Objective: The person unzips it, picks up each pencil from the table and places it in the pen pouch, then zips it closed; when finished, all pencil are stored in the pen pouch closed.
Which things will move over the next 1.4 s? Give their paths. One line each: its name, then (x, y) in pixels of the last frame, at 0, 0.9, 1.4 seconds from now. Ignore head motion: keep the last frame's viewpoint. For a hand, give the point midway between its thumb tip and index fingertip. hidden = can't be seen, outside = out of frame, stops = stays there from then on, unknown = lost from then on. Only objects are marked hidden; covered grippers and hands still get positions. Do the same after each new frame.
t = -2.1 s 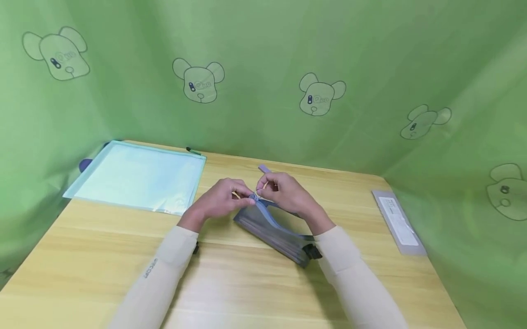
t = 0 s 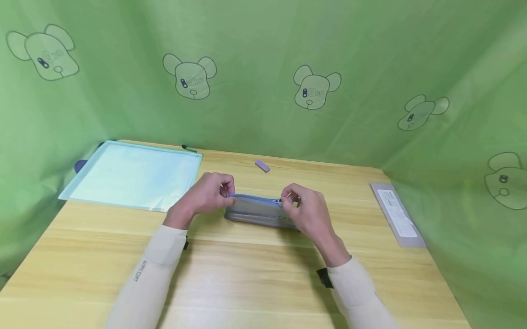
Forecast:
right hand: (296, 200) (331, 202) (308, 206)

